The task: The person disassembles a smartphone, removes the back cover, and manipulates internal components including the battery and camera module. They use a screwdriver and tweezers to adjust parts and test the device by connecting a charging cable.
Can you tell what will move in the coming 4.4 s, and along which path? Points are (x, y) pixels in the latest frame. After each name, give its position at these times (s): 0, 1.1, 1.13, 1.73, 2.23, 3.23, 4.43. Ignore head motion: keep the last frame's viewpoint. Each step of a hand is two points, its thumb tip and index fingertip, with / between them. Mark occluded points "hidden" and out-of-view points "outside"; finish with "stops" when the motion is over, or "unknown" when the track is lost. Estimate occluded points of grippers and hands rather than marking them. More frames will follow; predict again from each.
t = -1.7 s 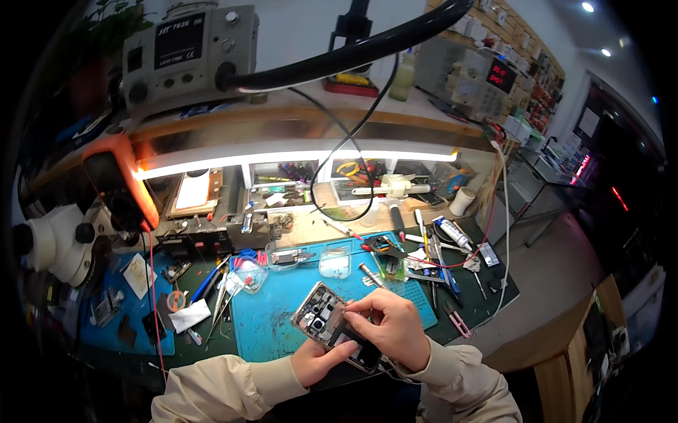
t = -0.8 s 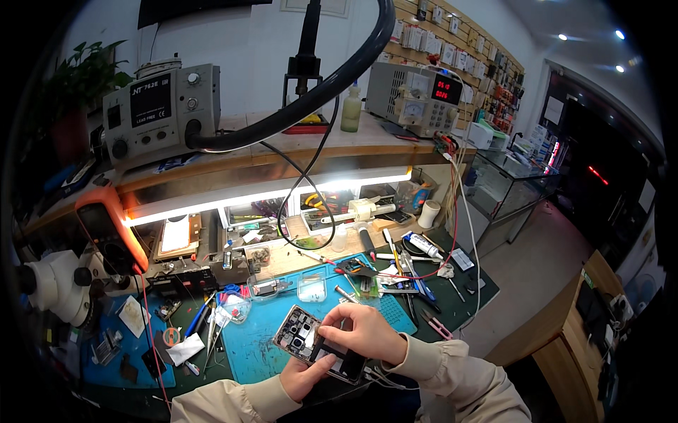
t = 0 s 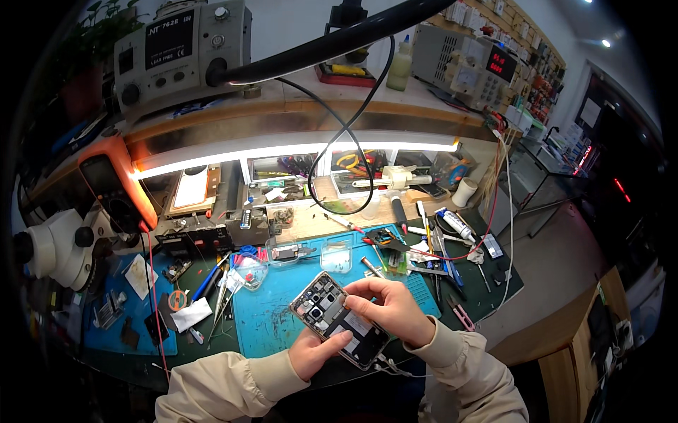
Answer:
opened smartphone: (339, 320) (337, 321) (336, 322) (329, 320) (323, 316) (340, 302) (344, 301)
left hand: (347, 333)/(353, 315) (340, 335)/(344, 312) (340, 334)/(345, 311) (332, 328)/(339, 310) (326, 322)/(321, 289) (332, 326)/(340, 314) (337, 327)/(349, 313)
right hand: (347, 302)/(342, 294) (342, 302)/(338, 293) (343, 301)/(339, 293) (357, 303)/(349, 295) (339, 362)/(337, 319) (371, 323)/(351, 310) (369, 323)/(356, 310)

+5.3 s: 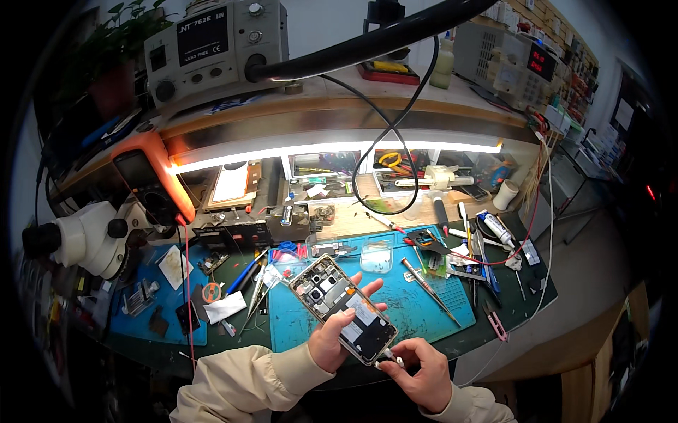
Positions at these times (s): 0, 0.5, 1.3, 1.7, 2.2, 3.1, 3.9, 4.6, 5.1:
opened smartphone: (343, 310) (353, 311) (370, 317) (366, 316) (373, 323) (366, 325) stops
white multi-head charging cable: (393, 358) (410, 355) (469, 252) stops
left hand: (353, 311)/(359, 275) (364, 313)/(361, 275) (387, 331)/(383, 296) (389, 334)/(380, 291) (388, 339)/(391, 317) (317, 362)/(320, 348) (329, 347)/(323, 291) (333, 356)/(326, 286) (333, 355)/(326, 285)
right hand: (377, 370)/(393, 348) (392, 355)/(402, 342) (394, 306)/(397, 298) (379, 308)/(382, 300) (381, 310)/(385, 299) (389, 338)/(379, 306) (443, 314)/(440, 297) (351, 318)/(342, 315) (352, 320)/(344, 317)

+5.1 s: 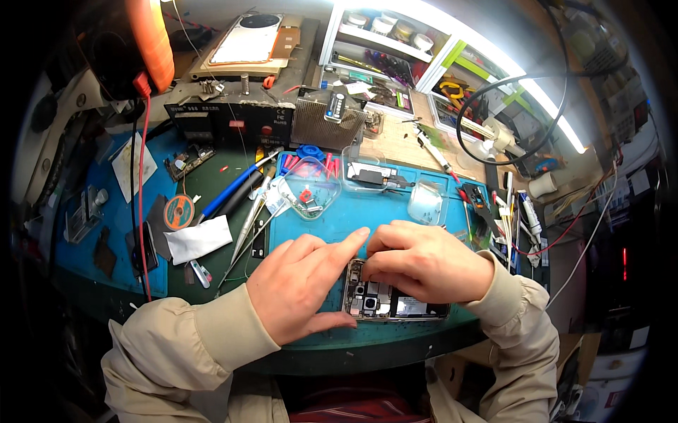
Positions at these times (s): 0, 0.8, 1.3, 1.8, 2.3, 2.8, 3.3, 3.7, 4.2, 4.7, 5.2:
small rectangular camera module: (372, 288) (373, 284) (373, 282) (446, 201) (423, 195) stops
left hand: (343, 323)/(364, 230) (346, 323)/(364, 226) (344, 323)/(362, 226) (341, 321)/(360, 227) (343, 321)/(362, 226) (344, 322)/(372, 288) (345, 314)/(372, 304) (342, 321)/(371, 313) (339, 323)/(365, 316) (340, 321)/(366, 310) (330, 321)/(364, 311)
right hand: (380, 282)/(372, 277) (377, 278)/(373, 271) (372, 284)/(372, 274) (445, 194)/(450, 191) (430, 183)/(433, 182) (402, 297)/(406, 291) (421, 298)/(427, 295) (415, 299)/(423, 293) (415, 300)/(421, 296) (416, 301)/(421, 297) (414, 311)/(419, 302)

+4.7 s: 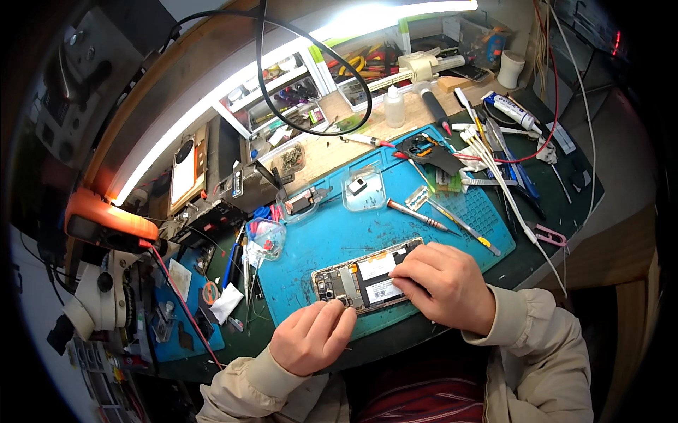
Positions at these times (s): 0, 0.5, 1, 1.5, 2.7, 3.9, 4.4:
square camera module with large lens: (342, 301) (342, 301) (336, 305) (339, 304) (326, 312) (367, 179) (371, 177)
left hand: (340, 323)/(350, 308) (333, 326)/(344, 309) (321, 328)/(309, 293) (316, 328)/(310, 283) (313, 322)/(269, 259) (354, 182)/(347, 162) (310, 259)/(310, 250)
right hand: (400, 282)/(401, 277) (403, 292)/(400, 283) (408, 328)/(405, 313) (403, 339)/(403, 323) (404, 332)/(406, 318) (402, 326)/(404, 315) (408, 322)/(408, 310)

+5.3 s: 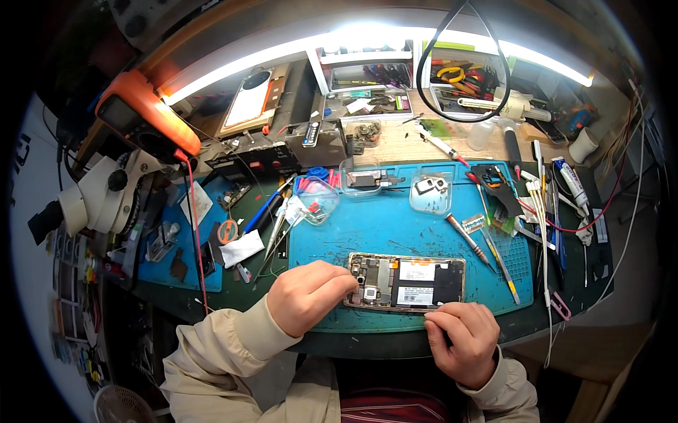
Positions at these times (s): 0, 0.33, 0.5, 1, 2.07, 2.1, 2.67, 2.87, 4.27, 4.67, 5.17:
metal pry tool with yellow band: (502, 266) (493, 253) (500, 241) (386, 291) (384, 291) (384, 291) (384, 288) (384, 288) (385, 285) (381, 282) (380, 280)
left hand: (345, 293)/(355, 285) (334, 284)/(341, 278) (333, 278)/(339, 269) (341, 315)/(360, 296) (341, 311)/(360, 296) stops
right hand: (428, 325)/(433, 317) (508, 270)/(512, 251) (507, 264)/(506, 243) (398, 298)/(394, 287) (391, 296)/(388, 286) (392, 296)/(388, 286) (401, 301)/(383, 280) (397, 298)/(382, 282) (400, 293)/(391, 276) stops

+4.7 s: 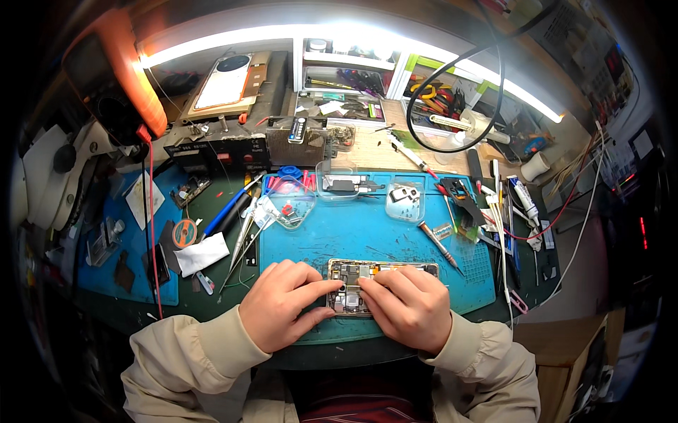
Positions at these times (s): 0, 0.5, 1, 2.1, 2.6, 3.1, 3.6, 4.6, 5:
metal pry tool with yellow band: (358, 288) (357, 285) (356, 290) (429, 223) (352, 294) (348, 294) stops
left hand: (327, 315)/(340, 284) (327, 316)/(339, 283) (325, 316)/(339, 283) (327, 315)/(336, 273) (326, 317)/(330, 264) (325, 316)/(331, 262) (323, 318)/(338, 279) (325, 313)/(331, 279) (328, 298)/(331, 286)
right hand: (368, 297)/(367, 281) (372, 298)/(367, 281) (377, 305)/(363, 285) (425, 216)/(426, 207) (366, 301)/(359, 287) (364, 300)/(357, 287) (369, 303)/(357, 287) (364, 300)/(358, 283) (367, 301)/(359, 281)

